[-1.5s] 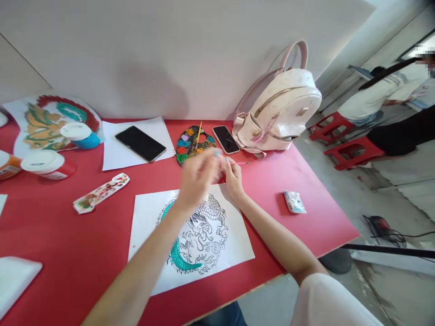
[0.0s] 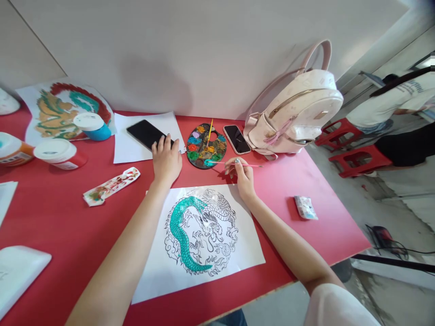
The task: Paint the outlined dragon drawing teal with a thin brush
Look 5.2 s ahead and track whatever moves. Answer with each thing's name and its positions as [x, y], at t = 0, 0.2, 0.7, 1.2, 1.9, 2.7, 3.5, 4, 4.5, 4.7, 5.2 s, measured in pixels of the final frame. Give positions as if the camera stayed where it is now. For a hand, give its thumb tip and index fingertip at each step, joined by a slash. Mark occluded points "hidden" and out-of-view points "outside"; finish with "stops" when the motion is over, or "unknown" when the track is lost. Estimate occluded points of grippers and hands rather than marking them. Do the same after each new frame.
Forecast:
thin pink paintbrush: [235, 164] [236, 164] [223, 184] [220, 187] [222, 188] [221, 187] [225, 184] stops
right hand: [234, 156]/[226, 167] [236, 156]/[228, 167] [223, 175]/[219, 193] [218, 182]/[212, 199] [218, 181]/[213, 198] [220, 177]/[215, 196] [225, 174]/[218, 195] [228, 172]/[222, 194] [223, 171]/[218, 194] stops

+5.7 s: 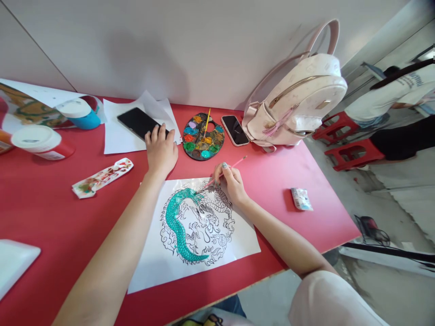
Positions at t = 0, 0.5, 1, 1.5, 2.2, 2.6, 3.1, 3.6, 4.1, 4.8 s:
right hand: [222, 161]/[218, 183] [223, 161]/[218, 183] [223, 161]/[218, 184] [219, 165]/[213, 185] [219, 165]/[212, 185] [215, 168]/[209, 188] [219, 165]/[212, 187] [219, 166]/[214, 187] [221, 162]/[217, 187] [222, 162]/[217, 187]

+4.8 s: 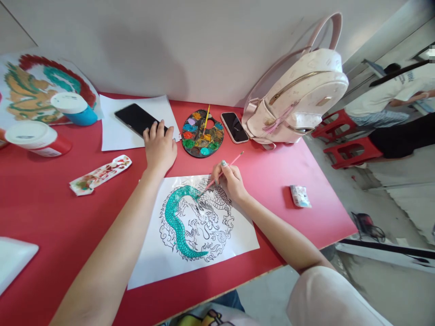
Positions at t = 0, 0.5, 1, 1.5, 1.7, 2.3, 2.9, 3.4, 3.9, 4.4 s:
thin pink paintbrush: [220, 175] [217, 173] [211, 180] [219, 173] [213, 177] [220, 174] [218, 174] [218, 174] [204, 187] [205, 188]
right hand: [221, 159]/[216, 184] [215, 165]/[207, 184] [209, 171]/[203, 188] [216, 164]/[206, 184] [212, 169]/[204, 186] [218, 162]/[208, 183] [217, 162]/[209, 183] [218, 163]/[212, 185] [204, 182]/[197, 195] [203, 185]/[195, 196]

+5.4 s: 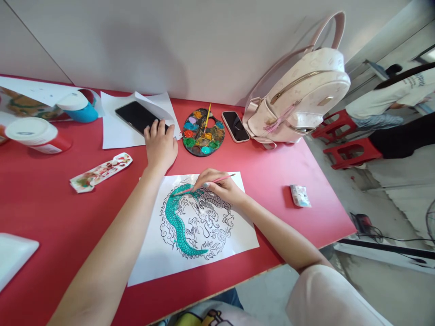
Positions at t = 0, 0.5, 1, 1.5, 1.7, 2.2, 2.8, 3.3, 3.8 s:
thin pink paintbrush: [205, 185] [217, 175] [209, 180] [224, 173] [217, 176] [221, 173] stops
right hand: [204, 181]/[194, 191] [215, 165]/[203, 184] [210, 172]/[201, 188] [221, 162]/[209, 182] [219, 165]/[208, 185] [221, 163]/[212, 185] [223, 162]/[216, 184] [223, 161]/[217, 183] [224, 160]/[217, 181]

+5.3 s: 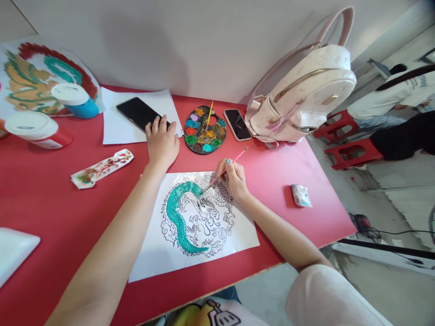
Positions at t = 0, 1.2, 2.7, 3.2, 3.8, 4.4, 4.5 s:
thin pink paintbrush: [226, 170] [219, 171] [228, 170] [227, 166] [230, 164] [235, 160] [235, 158]
right hand: [226, 158]/[217, 179] [218, 164]/[207, 181] [230, 155]/[221, 178] [220, 161]/[219, 172] [225, 158]/[220, 173] [227, 153]/[220, 160] [226, 154]/[220, 159]

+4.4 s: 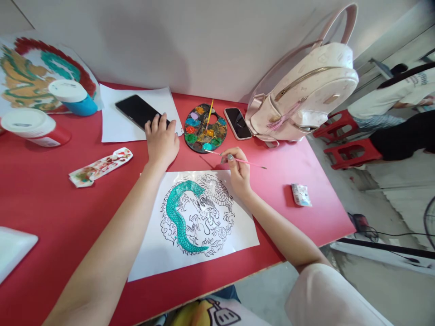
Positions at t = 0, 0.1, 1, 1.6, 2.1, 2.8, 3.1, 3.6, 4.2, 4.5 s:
thin pink paintbrush: [236, 159] [235, 157] [234, 155] [233, 155] [231, 155] [233, 155] [228, 164] stops
right hand: [228, 152]/[221, 159] [227, 152]/[221, 158] [230, 150]/[222, 155] [229, 150]/[221, 156] [227, 150]/[219, 157] [236, 144]/[228, 157] [222, 157]/[220, 169] stops

